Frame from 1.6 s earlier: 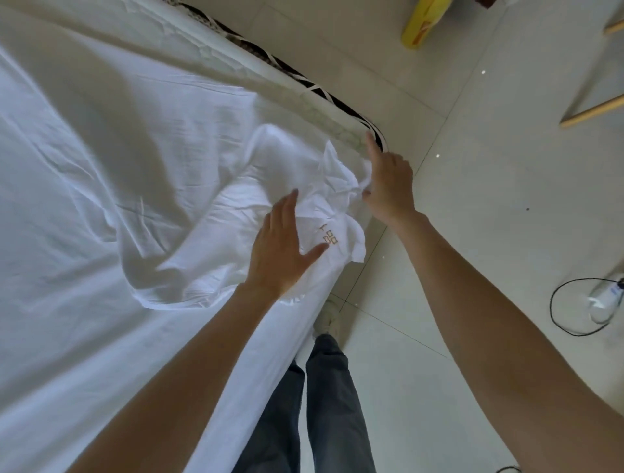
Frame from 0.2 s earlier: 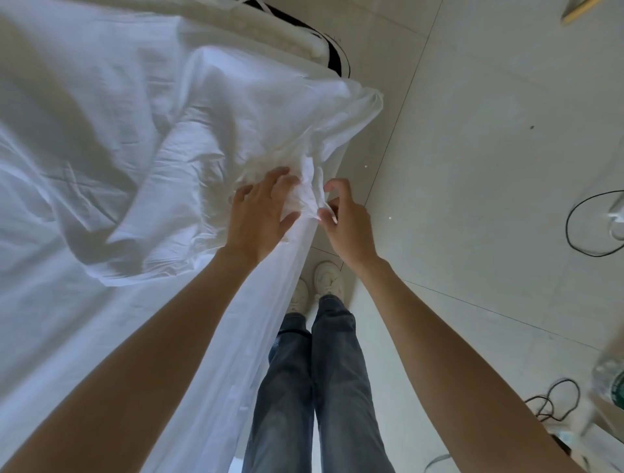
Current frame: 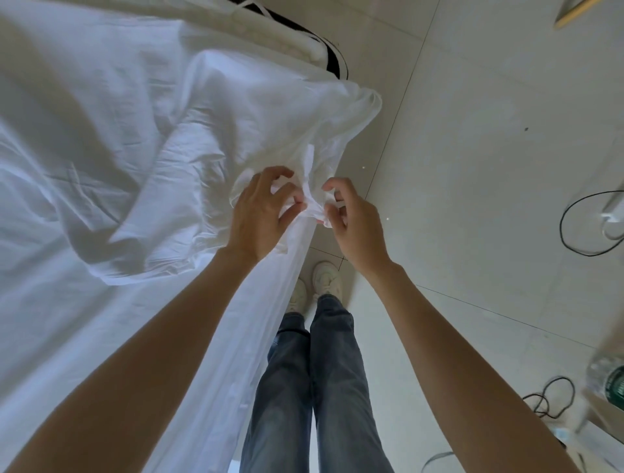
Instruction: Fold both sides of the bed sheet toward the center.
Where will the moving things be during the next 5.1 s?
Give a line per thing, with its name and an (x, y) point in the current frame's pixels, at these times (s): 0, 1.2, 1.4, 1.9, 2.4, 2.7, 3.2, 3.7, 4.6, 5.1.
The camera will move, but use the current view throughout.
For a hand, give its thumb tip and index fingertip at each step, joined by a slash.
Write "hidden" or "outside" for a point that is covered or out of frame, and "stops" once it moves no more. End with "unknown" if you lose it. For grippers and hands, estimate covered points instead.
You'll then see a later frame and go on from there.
white bed sheet: (146, 195) (103, 193) (66, 217) (33, 339) (47, 374) (70, 355) outside outside outside outside
left hand: (303, 202)/(295, 198) (252, 236)/(257, 209) (226, 269)/(232, 252) (204, 358)/(206, 329) (290, 368)/(245, 317) (331, 322)/(299, 315) (159, 391)/(180, 370) outside outside outside
right hand: (330, 201)/(326, 185) (354, 201)/(335, 188) (355, 223)/(348, 220) (364, 374)/(360, 370) (407, 361)/(405, 350) (392, 349)/(401, 331) (336, 425)/(345, 421) outside outside outside

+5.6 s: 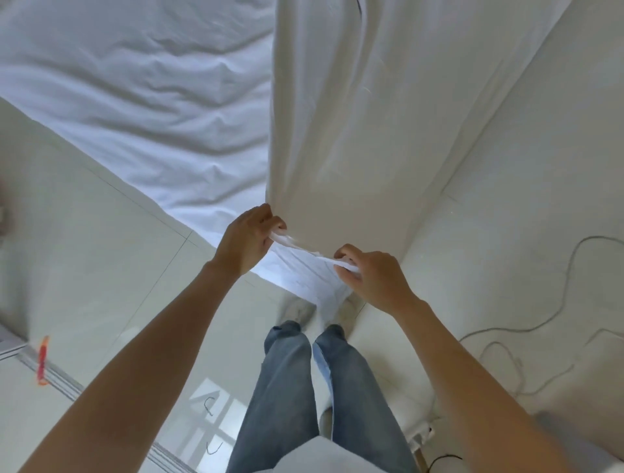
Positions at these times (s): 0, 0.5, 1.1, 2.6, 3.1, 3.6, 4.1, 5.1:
white bed sheet: (283, 107) (262, 163) (276, 187) (276, 59) (288, 63) (272, 29) (283, 58) (278, 34)
left hand: (261, 236)/(277, 229) (231, 296)/(243, 290) (243, 294)/(257, 292) (267, 89)/(275, 67) (322, 76)/(315, 79) (281, 86)/(307, 75) (288, 111)/(305, 85) (289, 74)/(295, 73)
right hand: (336, 265)/(339, 258) (300, 334)/(298, 325) (301, 335)/(303, 323) (360, 107)/(362, 109) (368, 112)/(368, 115) (285, 79)/(306, 67) (353, 98)/(357, 78) (316, 98)/(315, 92)

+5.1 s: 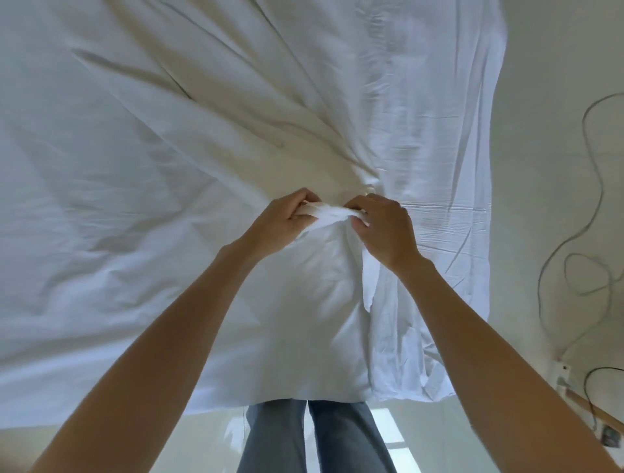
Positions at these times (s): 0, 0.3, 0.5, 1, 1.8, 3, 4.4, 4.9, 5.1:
white bed sheet: (263, 176) (194, 200) (160, 224) (107, 292) (216, 324) (367, 340) (70, 287) (108, 267) (98, 280)
left hand: (313, 215)/(319, 209) (229, 294)/(221, 275) (121, 325)/(138, 306) (44, 457)/(82, 434) (188, 459)/(204, 443) (413, 431)/(416, 411) (27, 369)/(12, 353) (107, 315)/(99, 298) (103, 314)/(104, 313)
right hand: (355, 215)/(348, 208) (284, 277)/(265, 264) (192, 317)/(192, 306) (168, 448)/(158, 427) (266, 455)/(254, 436) (480, 406)/(482, 397) (58, 328)/(32, 300) (180, 298)/(183, 291) (123, 304)/(128, 284)

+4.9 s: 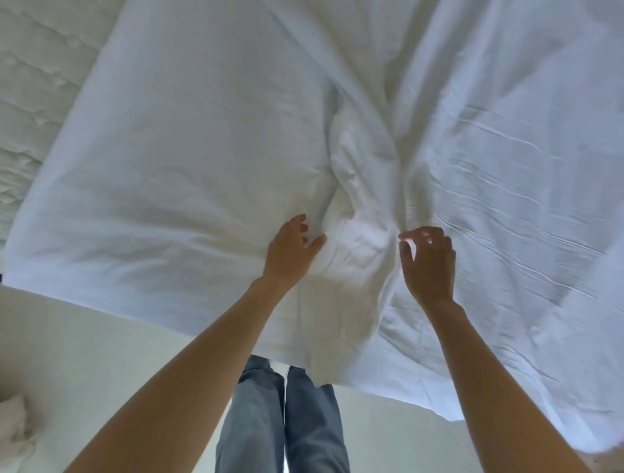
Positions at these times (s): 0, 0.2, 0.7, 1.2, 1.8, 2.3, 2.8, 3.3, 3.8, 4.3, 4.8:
white bed sheet: (341, 185) (346, 193) (330, 169) (332, 175) (298, 147) (205, 122) (129, 161) (111, 162) (104, 172) (156, 97) (195, 18)
left hand: (323, 234)/(305, 214) (331, 230)/(324, 230) (346, 285)/(336, 255) (285, 244)/(275, 240) (206, 212)/(172, 185) (60, 239)/(41, 269) (6, 276)/(6, 273) (2, 279)/(3, 266) outside outside (83, 90)/(77, 85)
right hand: (403, 245)/(402, 240) (369, 227)/(373, 209) (323, 208)/(338, 176) (339, 215)/(312, 197) (248, 184)/(223, 155) (127, 173)/(136, 172) (48, 205)/(48, 199) (32, 203)/(35, 202) (36, 217)/(30, 215) (66, 126)/(67, 116) (121, 29)/(130, 33)

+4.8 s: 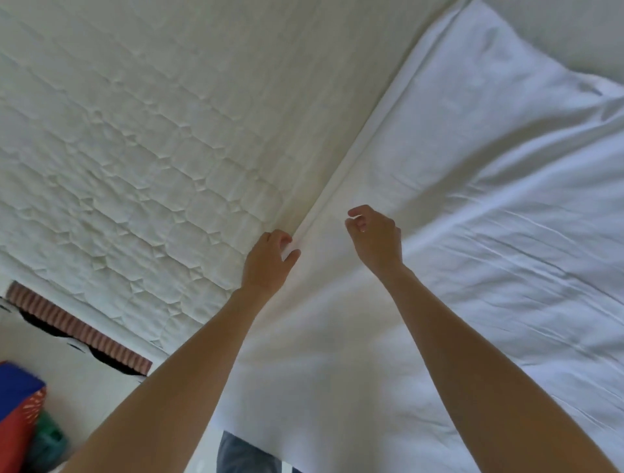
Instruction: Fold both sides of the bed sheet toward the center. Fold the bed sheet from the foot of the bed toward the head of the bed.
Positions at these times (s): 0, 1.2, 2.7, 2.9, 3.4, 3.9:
white bed sheet: (449, 254) (433, 187) (463, 114) (468, 118) (466, 152) (448, 227)
left hand: (299, 250)/(289, 240) (370, 122)/(363, 125) (394, 88)/(387, 51) (394, 89)/(387, 53) (410, 76)/(389, 24) (377, 129)/(383, 134)
right hand: (351, 216)/(349, 213) (413, 100)/(413, 102) outside outside (438, 64)/(435, 48) (470, 177)/(469, 165)

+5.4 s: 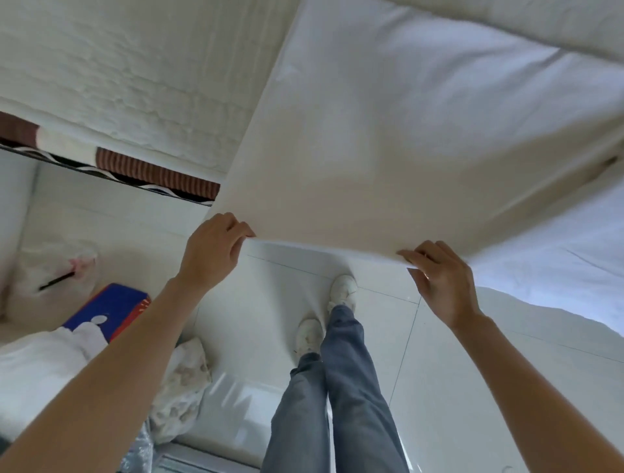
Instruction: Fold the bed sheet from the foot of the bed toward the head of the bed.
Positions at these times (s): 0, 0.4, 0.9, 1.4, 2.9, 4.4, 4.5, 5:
white bed sheet: (429, 146) (401, 185) (411, 171) (373, 196) (530, 197) outside outside outside
left hand: (240, 234)/(246, 234) (248, 290)/(261, 279) (273, 248)/(260, 226) (311, 257)/(307, 245) (524, 247)/(525, 227) outside outside outside
right hand: (416, 257)/(404, 253) (380, 321)/(375, 299) (368, 266)/(362, 251) (363, 261)/(357, 255) (595, 246)/(573, 224) outside outside outside

